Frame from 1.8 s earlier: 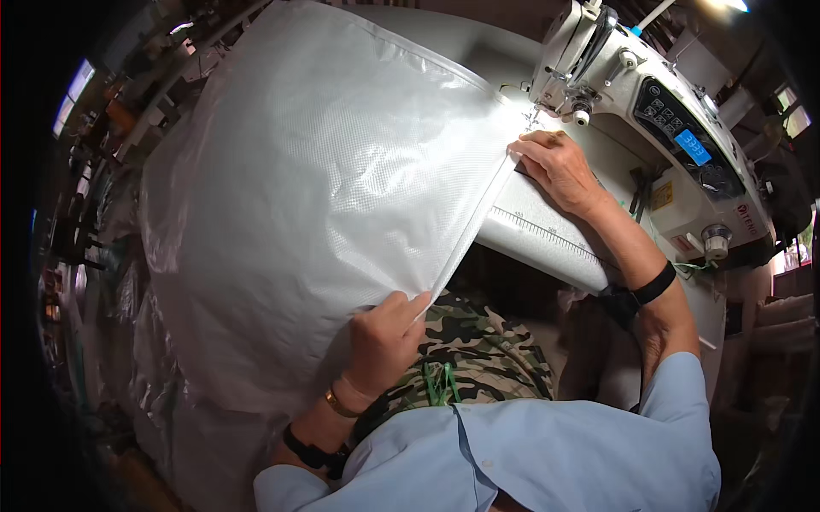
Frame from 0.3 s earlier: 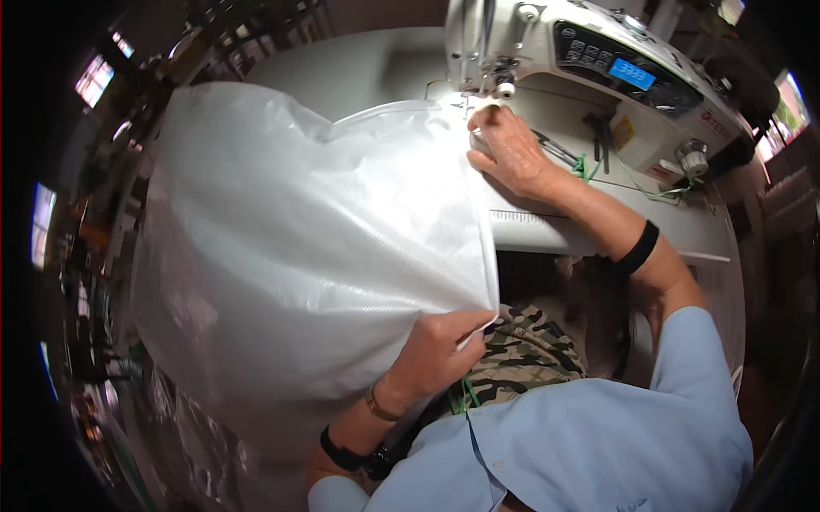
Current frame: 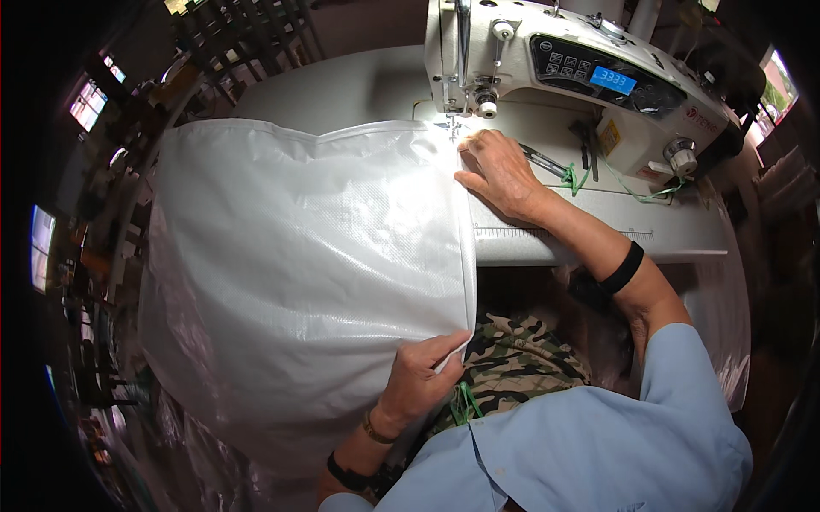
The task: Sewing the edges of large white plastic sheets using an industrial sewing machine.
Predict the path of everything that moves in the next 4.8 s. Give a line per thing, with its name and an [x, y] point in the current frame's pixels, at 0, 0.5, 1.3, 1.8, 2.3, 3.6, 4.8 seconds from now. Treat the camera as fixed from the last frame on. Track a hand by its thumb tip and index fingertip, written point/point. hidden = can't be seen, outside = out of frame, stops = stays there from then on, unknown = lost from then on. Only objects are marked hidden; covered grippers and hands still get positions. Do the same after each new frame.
large white woven plastic sack with clear liner: [307, 269] [319, 260] [328, 266] [325, 267] [320, 263] [310, 240] [358, 284]
left hand: [456, 356]/[465, 332] [448, 358]/[456, 335] [450, 337]/[455, 319] [445, 337]/[445, 313] [457, 336]/[458, 325] [439, 185]/[432, 166] [344, 229]/[330, 200]
right hand: [458, 176]/[465, 150] [452, 180]/[455, 168] [445, 165]/[448, 157] [463, 214]/[463, 200] [449, 362]/[452, 358] [464, 176]/[453, 158] [543, 342]/[541, 351]

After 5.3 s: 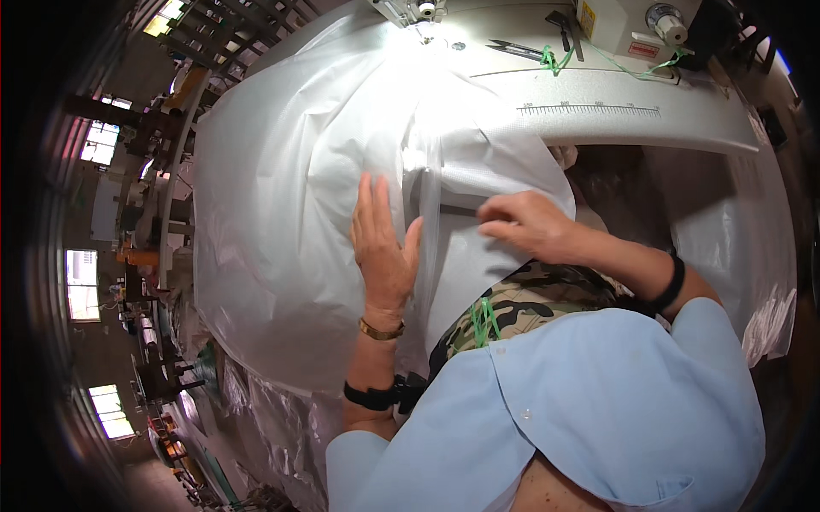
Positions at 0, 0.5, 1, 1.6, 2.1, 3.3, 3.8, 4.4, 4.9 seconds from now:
large white woven plastic sack with clear liner: [346, 198] [345, 201] [337, 193] [336, 202] [342, 211] [337, 213] [330, 227] [324, 226] [317, 221]
left hand: [415, 224]/[377, 181] [356, 289]/[355, 283] [338, 307]/[328, 298] [385, 248]/[369, 231] [417, 257]/[405, 271] [425, 256]/[454, 240] [419, 254]/[432, 260] [415, 250]/[427, 248] [435, 250]/[440, 254]
right hand: [482, 231]/[485, 222] [471, 300]/[484, 308] [449, 221]/[451, 236] [412, 281]/[415, 290] [483, 251]/[492, 231] [458, 334]/[459, 328] [452, 244]/[459, 260] [531, 190]/[539, 171] [500, 252]/[507, 249]

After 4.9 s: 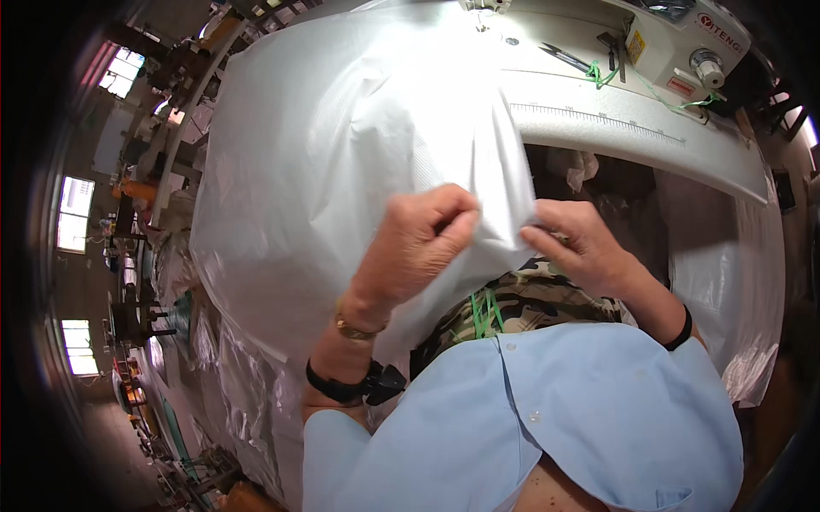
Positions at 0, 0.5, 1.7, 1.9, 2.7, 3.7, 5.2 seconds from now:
large white woven plastic sack with clear liner: [352, 160] [357, 168] [328, 154] [322, 162] [327, 161] [340, 132] [327, 143]
left hand: [468, 214]/[471, 221] [476, 224]/[471, 237] [428, 243]/[429, 230] [422, 243]/[421, 218] [411, 224]/[414, 203] [479, 188]/[466, 196] [410, 121]/[387, 89]
right hand: [527, 232]/[532, 232] [480, 273]/[489, 268] [470, 117]/[472, 108] [471, 117]/[471, 108] [473, 109]/[483, 85] [480, 85]/[491, 61] [476, 139]/[477, 118]

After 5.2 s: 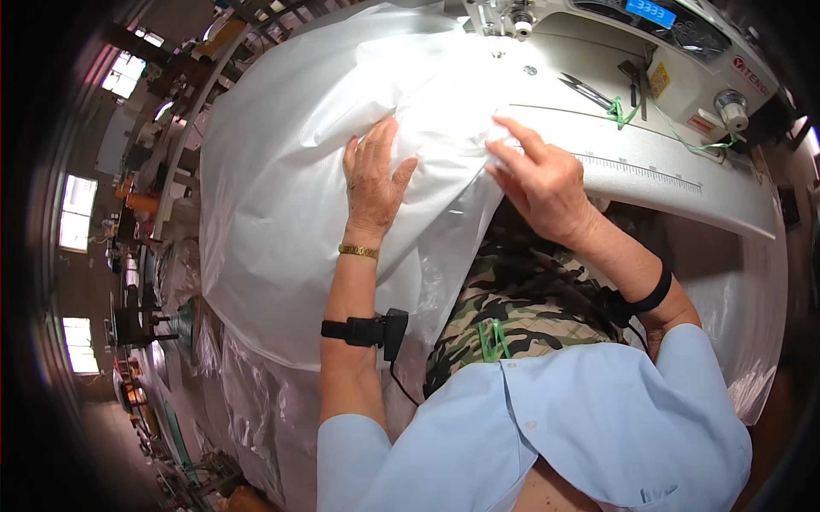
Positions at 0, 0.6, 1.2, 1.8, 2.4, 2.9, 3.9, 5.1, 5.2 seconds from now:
large white woven plastic sack with clear liner: [333, 186] [371, 184] [370, 196] [370, 204] [360, 232] [370, 221] [402, 227] [370, 242] [371, 234]
left hand: [420, 160]/[395, 122] [412, 163]/[391, 125] [490, 245]/[502, 224] [381, 368]/[374, 366] [332, 282]/[330, 279] [365, 115]/[368, 121] [478, 301]/[483, 304] [478, 314]/[485, 317] [475, 315]/[480, 318]
right hand: [490, 186]/[492, 166] [575, 287]/[575, 281] [475, 254]/[483, 247] [519, 332]/[529, 346] [528, 336]/[512, 345] [518, 343]/[508, 355] [491, 354]/[498, 345] [486, 358]/[503, 357] [480, 370]/[488, 365]

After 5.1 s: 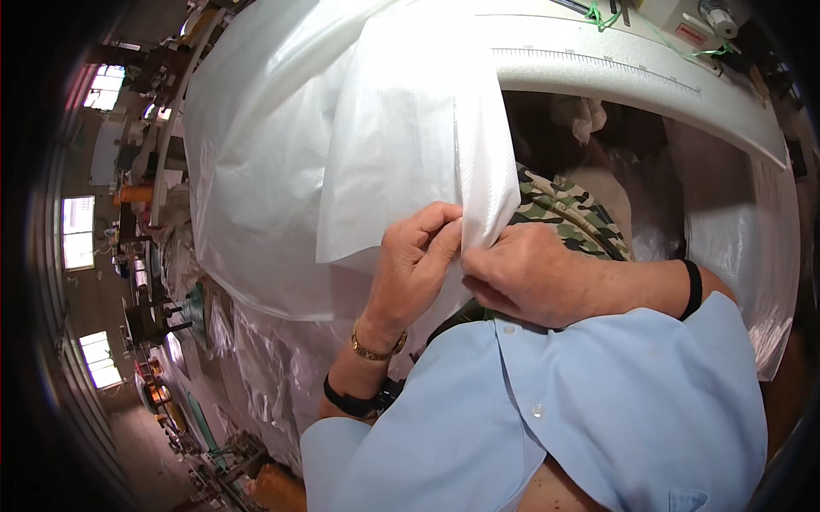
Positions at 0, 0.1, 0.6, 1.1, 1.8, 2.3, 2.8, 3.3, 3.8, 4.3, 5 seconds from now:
large white woven plastic sack with clear liner: [333, 154] [333, 145] [336, 39] [314, 119] [324, 148] [314, 148] [307, 163] [311, 159] [324, 101] [323, 71] [306, 87]
left hand: [460, 221]/[469, 227] [456, 222]/[463, 226] [306, 56]/[308, 66] [429, 233]/[426, 231] [448, 258]/[436, 247] [429, 242]/[412, 208] [429, 228]/[428, 198] [417, 234]/[420, 209] [451, 209]/[462, 208] [441, 117]/[445, 115] [454, 99]/[457, 83]
right hand: [477, 276]/[494, 272] [472, 292]/[479, 282] [265, 184]/[258, 172] [472, 231]/[466, 215] [453, 234]/[458, 227] [433, 220]/[437, 202] [446, 150]/[457, 117] [456, 76]/[457, 43] [456, 41]/[477, 22] [458, 59]/[459, 6] [402, 157]/[401, 154]

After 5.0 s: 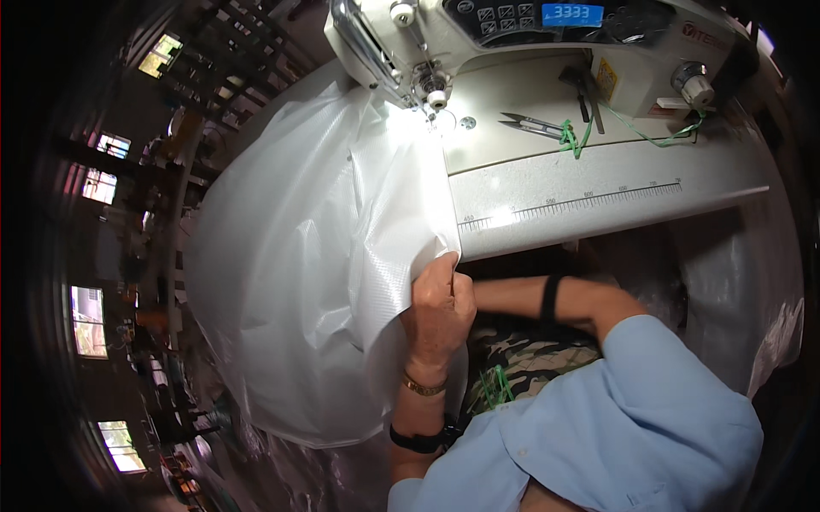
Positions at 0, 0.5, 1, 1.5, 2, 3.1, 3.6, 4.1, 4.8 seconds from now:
large white woven plastic sack with clear liner: [314, 262] [252, 259] [286, 283] [311, 280] [302, 268] [302, 245] [299, 247] [304, 253] [311, 275]
left hand: [455, 272]/[455, 254] [405, 271]/[405, 255] [436, 272]/[431, 270] [478, 267]/[473, 254] [458, 207]/[454, 213] [439, 178]/[437, 175] [436, 169]/[436, 162] [446, 196]/[448, 185] [441, 189]/[434, 170]
right hand: [415, 306]/[414, 300] [336, 330]/[334, 327] [387, 250]/[379, 219] [447, 182]/[448, 165] [458, 176]/[450, 151] [451, 155]/[448, 147] [440, 107]/[444, 104] [438, 103]/[446, 103] [445, 124]/[450, 124]

